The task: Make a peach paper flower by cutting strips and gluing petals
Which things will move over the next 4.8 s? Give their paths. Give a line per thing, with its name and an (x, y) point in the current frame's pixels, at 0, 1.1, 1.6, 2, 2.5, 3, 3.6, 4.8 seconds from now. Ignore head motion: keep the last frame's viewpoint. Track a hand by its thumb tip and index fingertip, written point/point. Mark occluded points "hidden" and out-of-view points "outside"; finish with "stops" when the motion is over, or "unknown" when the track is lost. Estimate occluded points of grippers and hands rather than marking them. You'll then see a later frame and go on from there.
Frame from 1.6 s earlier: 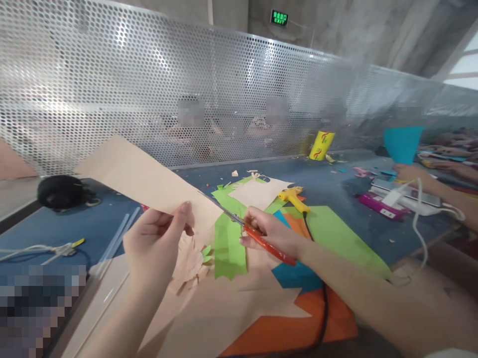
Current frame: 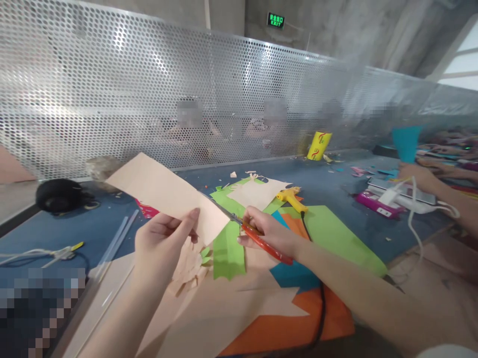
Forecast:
peach paper strip: (170, 195) (183, 200) (168, 205) (164, 204) (157, 203) (191, 207) (186, 204) (185, 207)
red and yellow handled scissors: (249, 230) (246, 229) (251, 218) (248, 224) (247, 228) (245, 233) stops
left hand: (197, 210)/(194, 223) (205, 214)/(201, 231) (183, 226)/(180, 227) unknown
right hand: (234, 244)/(248, 229) (233, 242)/(247, 229) (236, 225)/(252, 222) (232, 234)/(250, 226) (233, 245)/(246, 231) (231, 248)/(242, 236) (231, 251)/(244, 237) (232, 263)/(245, 238)

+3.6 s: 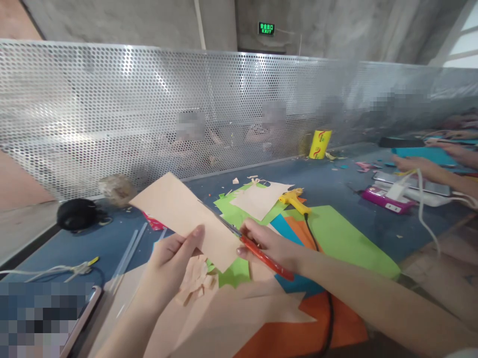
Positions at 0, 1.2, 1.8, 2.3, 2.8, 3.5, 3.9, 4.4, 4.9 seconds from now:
peach paper strip: (188, 216) (187, 218) (187, 217) (189, 220) (194, 222) (199, 224) (199, 225) (205, 226) (205, 229)
left hand: (206, 227)/(213, 245) (207, 227)/(213, 249) (206, 228)/(218, 243) (210, 231)/(221, 245) (217, 233)/(222, 251) (220, 238)/(222, 262) (218, 237)/(214, 269) (221, 240)/(213, 274) unknown
right hand: (233, 258)/(246, 244) (234, 270)/(247, 245) (234, 256)/(246, 245) (234, 264)/(247, 244) (234, 267)/(248, 245) (233, 265)/(247, 245) (233, 260)/(248, 246) (234, 261)/(248, 245) (232, 266)/(248, 248)

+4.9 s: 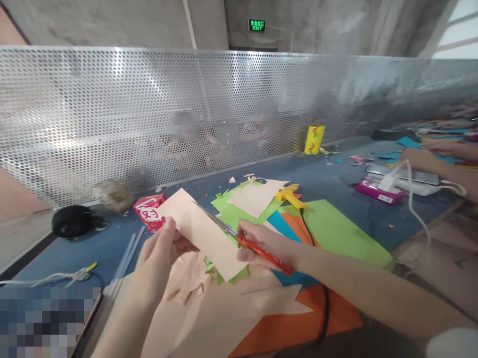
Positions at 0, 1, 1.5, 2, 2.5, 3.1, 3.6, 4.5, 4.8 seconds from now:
peach paper strip: (202, 229) (203, 234) (205, 234) (207, 235) (210, 235) (213, 238) (217, 240) (186, 227) (194, 233)
red and yellow handled scissors: (243, 240) (244, 240) (244, 239) (244, 238) (244, 237) (244, 237) (246, 231) (258, 191) (266, 190)
right hand: (229, 264)/(245, 245) (228, 259)/(245, 245) (229, 261)/(244, 245) (230, 263)/(245, 244) (230, 261)/(245, 243) (230, 258)/(246, 242) (231, 242)/(247, 235) (254, 197)/(265, 184) (256, 191)/(268, 192)

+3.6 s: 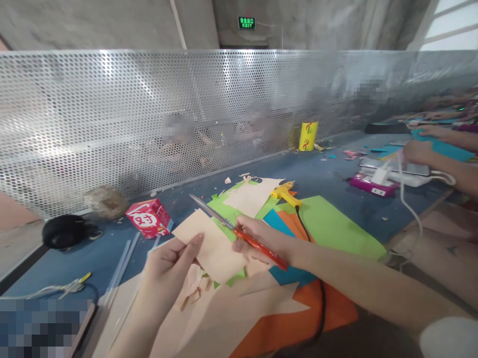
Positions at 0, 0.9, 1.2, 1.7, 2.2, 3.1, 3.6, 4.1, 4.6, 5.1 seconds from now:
peach paper strip: (210, 244) (178, 232) (186, 238) (188, 239) (164, 225) (124, 232) (138, 228) (139, 228) (141, 227) (144, 227)
red and yellow handled scissors: (240, 233) (252, 191) (260, 190) (280, 157) (273, 165) (241, 239) stops
left hand: (204, 235)/(200, 255) (175, 227)/(171, 224) (179, 228)/(183, 225) (171, 227)/(168, 231) (172, 229)/(154, 227) (138, 226)/(139, 228) (146, 227)/(144, 230) (149, 227)/(148, 232) (150, 227)/(149, 233) (155, 226)/(150, 233)
right hand: (225, 245)/(241, 236) (248, 197)/(259, 183) (250, 191)/(262, 191) (276, 145)/(267, 160) (259, 147)/(253, 168) (236, 255)/(242, 240) (234, 260)/(242, 242) stops

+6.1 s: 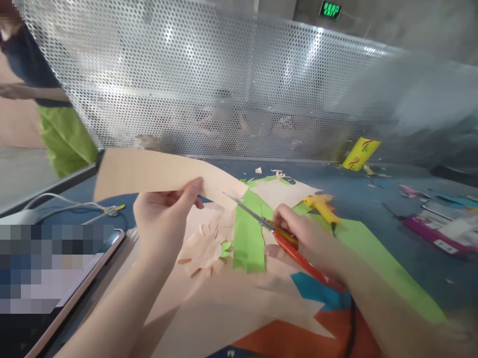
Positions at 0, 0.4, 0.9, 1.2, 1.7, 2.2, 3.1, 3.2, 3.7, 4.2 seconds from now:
peach paper strip: (178, 173) (173, 173) (179, 171) (180, 172) (182, 172) (184, 172) (214, 229) (218, 231) (217, 225) (223, 191)
red and yellow handled scissors: (278, 235) (276, 233) (276, 233) (277, 232) (277, 234) (277, 232) (278, 237) (279, 238) (279, 226) (279, 216)
left hand: (202, 181)/(200, 185) (211, 185)/(212, 192) (234, 202)/(233, 209) (234, 201)/(234, 209) (234, 203)/(235, 210) (233, 205)/(232, 213) unknown
right hand: (266, 251)/(281, 234) (264, 248)/(279, 233) (264, 248)/(279, 234) (265, 244)/(279, 233) (266, 245)/(279, 234) (266, 248)/(279, 234) (261, 242)/(278, 234) (262, 241)/(278, 233) (264, 232)/(280, 227) (257, 224)/(273, 215)

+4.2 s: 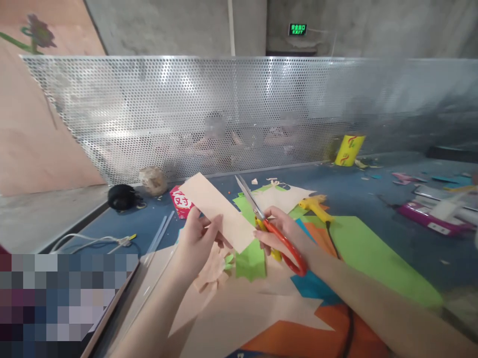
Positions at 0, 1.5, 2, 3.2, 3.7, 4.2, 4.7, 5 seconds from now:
peach paper strip: (218, 210) (192, 187) (188, 185) (187, 187) (189, 188) (192, 191) (199, 192) (203, 193)
red and yellow handled scissors: (269, 225) (263, 247) (263, 248) (263, 247) (263, 247) (263, 246) stops
left hand: (224, 213)/(217, 213) (214, 211)/(204, 221) (214, 212)/(204, 222) (214, 211)/(204, 223) (215, 211)/(204, 222) (216, 211)/(204, 223) (220, 213)/(209, 222) (210, 209)/(206, 214)
right hand: (250, 235)/(264, 225) (247, 260)/(262, 247) (250, 259)/(264, 246) (251, 258)/(265, 244) (252, 259)/(267, 243) (251, 257)/(266, 243) (250, 255)/(266, 244) (249, 252)/(266, 243)

